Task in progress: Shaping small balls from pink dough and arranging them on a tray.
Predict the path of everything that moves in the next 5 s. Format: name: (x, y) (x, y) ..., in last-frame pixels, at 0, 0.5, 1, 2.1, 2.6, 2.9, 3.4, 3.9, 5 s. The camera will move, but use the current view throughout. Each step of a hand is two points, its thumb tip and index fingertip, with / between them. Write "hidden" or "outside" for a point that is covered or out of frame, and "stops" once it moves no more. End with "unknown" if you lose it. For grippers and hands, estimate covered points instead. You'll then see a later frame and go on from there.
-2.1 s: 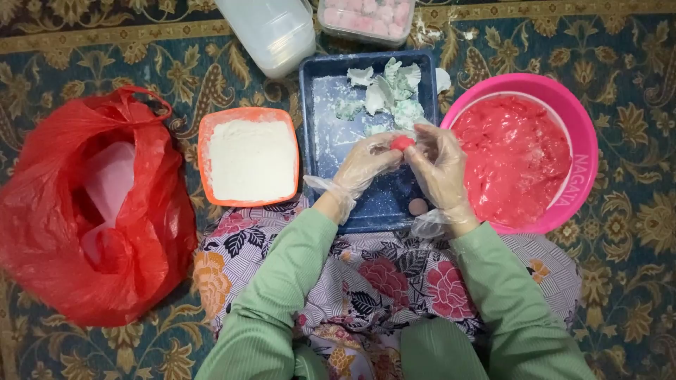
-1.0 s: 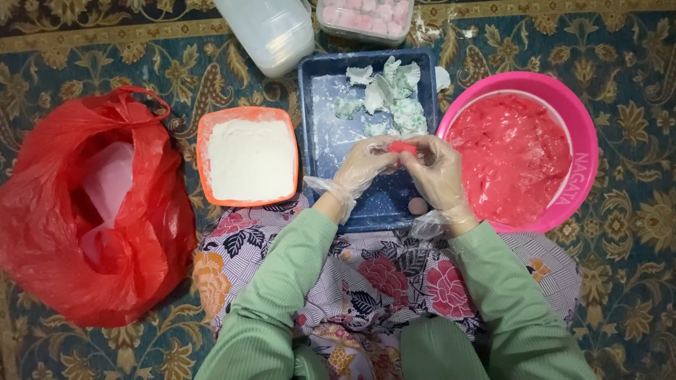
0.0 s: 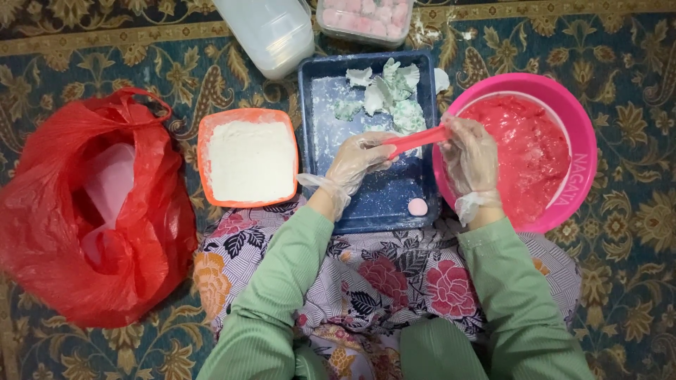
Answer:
small piece of bright pink dough: (415, 139) (405, 143) (404, 146) (404, 130) (396, 139) (402, 152) (391, 147) (400, 127) (401, 147)
left hand: (396, 149)/(395, 137) (398, 138)/(407, 134) (401, 137)/(407, 133) (379, 122)/(386, 121) (385, 131)/(391, 132) (407, 142)/(407, 143) (379, 124)/(380, 125) (371, 114)/(382, 117) (389, 133)/(388, 135)
right hand: (452, 122)/(455, 123) (404, 149)/(402, 139) (392, 157)/(406, 131) (429, 135)/(434, 119) (403, 149)/(426, 117) (387, 162)/(398, 142) (395, 157)/(403, 148) (432, 128)/(430, 120) (400, 153)/(410, 143)

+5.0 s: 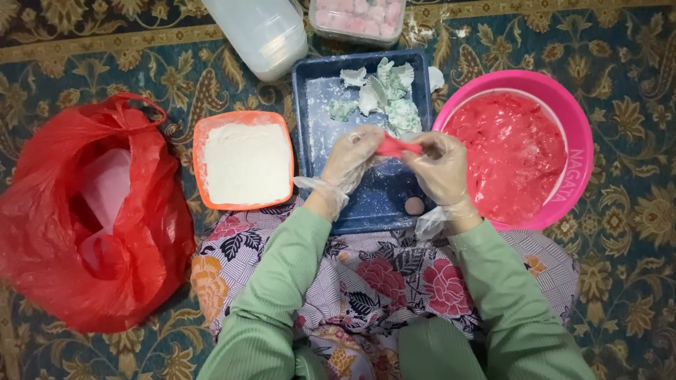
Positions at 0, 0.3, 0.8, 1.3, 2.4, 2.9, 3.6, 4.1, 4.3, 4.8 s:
small piece of bright pink dough: (395, 147) (398, 135) (397, 143) (396, 151) (396, 136) (400, 151) (397, 133) (396, 136) (395, 138) (394, 145)
left hand: (382, 133)/(382, 134) (365, 125)/(366, 127) (395, 138)/(405, 136) (401, 141)/(399, 144) (383, 126)/(399, 131) (399, 140)/(401, 140) (366, 121)/(368, 122) (382, 125)/(403, 127) (384, 129)/(393, 129) (385, 128)/(385, 130)
right hand: (394, 153)/(404, 142) (418, 138)/(427, 130) (393, 152)/(394, 142) (387, 158)/(395, 142) (394, 149)/(393, 136) (383, 162)/(393, 136) (424, 135)/(429, 129) (391, 158)/(386, 148) (392, 151)/(403, 125) (397, 153)/(407, 142)

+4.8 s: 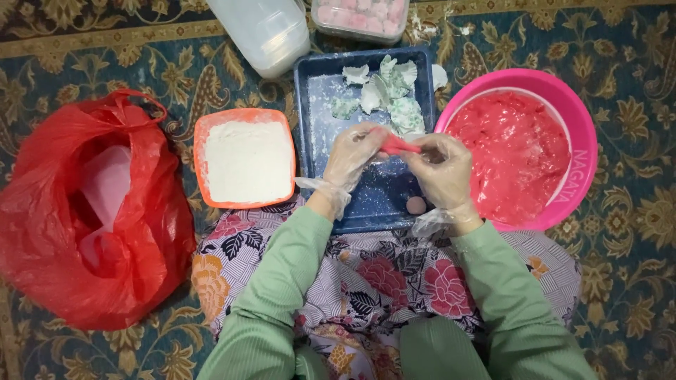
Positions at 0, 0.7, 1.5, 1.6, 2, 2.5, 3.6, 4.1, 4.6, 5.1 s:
small piece of bright pink dough: (397, 145) (406, 139) (401, 148) (400, 147) (400, 133) (400, 132) (407, 137) (410, 123) (394, 142) (398, 146)
left hand: (388, 127)/(388, 128) (396, 131)/(409, 129) (399, 139)/(399, 143) (400, 131)/(399, 137) (368, 119)/(370, 122) (387, 128)/(403, 126) (379, 126)/(384, 126) (378, 130)/(388, 121) (387, 134)/(391, 134) (397, 142)/(396, 138)
right hand: (400, 152)/(410, 141) (396, 153)/(417, 121) (395, 155)/(400, 142) (398, 154)/(406, 141) (417, 142)/(424, 131) (392, 154)/(388, 148) (420, 141)/(426, 134) (440, 124)/(441, 111) (398, 151)/(414, 120) (393, 151)/(404, 130)

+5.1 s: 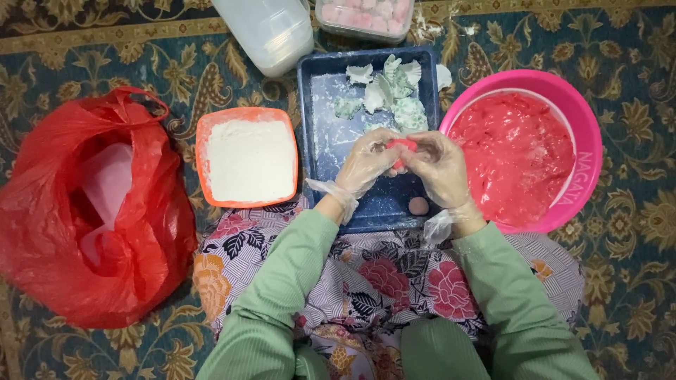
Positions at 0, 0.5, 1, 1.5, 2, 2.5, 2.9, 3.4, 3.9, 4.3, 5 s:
left hand: (401, 143)/(400, 138) (409, 152)/(408, 141) (391, 152)/(398, 138) (393, 140)/(404, 134) (404, 144)/(402, 137) (402, 141)/(396, 151) (393, 126)/(411, 149) (404, 146)/(398, 143) (400, 144)/(389, 128) (405, 143)/(408, 144) (408, 147)/(398, 139)
right hand: (397, 152)/(408, 131) (413, 153)/(418, 142) (383, 159)/(393, 142) (407, 158)/(399, 148) (404, 150)/(408, 142) (407, 149)/(399, 140) (413, 139)/(415, 135) (409, 142)/(406, 137) (385, 163)/(389, 148) (408, 144)/(408, 140) (380, 171)/(390, 145)

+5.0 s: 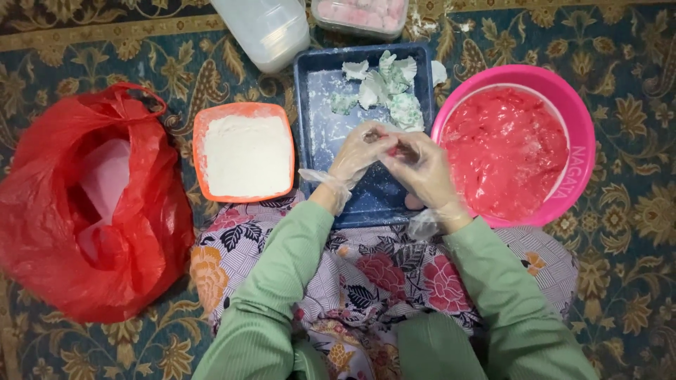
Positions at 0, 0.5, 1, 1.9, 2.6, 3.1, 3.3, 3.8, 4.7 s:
small piece of bright pink dough: (392, 151) (379, 158) (299, 154) (258, 147) (282, 160) (257, 154) (244, 161) (263, 154) (274, 160)
left hand: (403, 139)/(394, 132) (390, 161)/(388, 152) (308, 166)/(305, 133) (249, 158)/(248, 156) (277, 157)/(275, 137) (235, 152)/(235, 142) (231, 162)/(228, 164) (266, 158)/(264, 153) (275, 178)/(275, 167)
right hand: (376, 162)/(386, 137) (383, 164)/(382, 151) (408, 156)/(469, 123) (430, 155)/(457, 120) (432, 156)/(451, 121) (432, 153)/(453, 119) stops

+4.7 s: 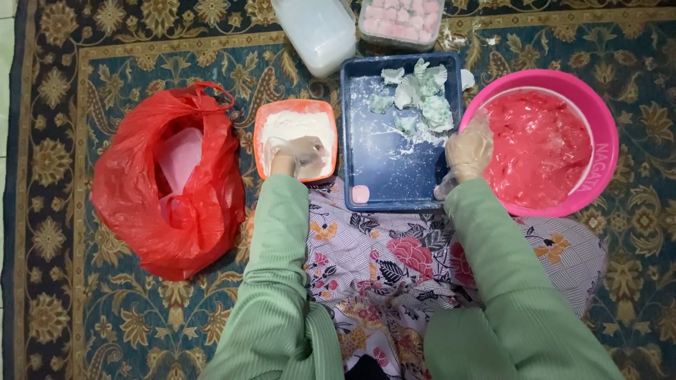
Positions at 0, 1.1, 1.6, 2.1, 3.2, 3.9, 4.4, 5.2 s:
small piece of bright pink dough: (318, 148) (313, 146) (319, 148) (306, 155) (307, 147) hidden hidden hidden
left hand: (318, 163)/(318, 155) (313, 159)/(315, 157) (323, 165)/(320, 164) (322, 131)/(317, 148) (317, 125)/(312, 132) (326, 127)/(323, 132) (327, 128)/(322, 134) (333, 122)/(332, 137)
right hand: (463, 138)/(482, 111) (463, 135)/(483, 109) (462, 135)/(481, 110) (463, 134)/(478, 111) (461, 133)/(481, 109) (379, 180)/(379, 160) (354, 197)/(355, 193) (389, 178)/(386, 178)

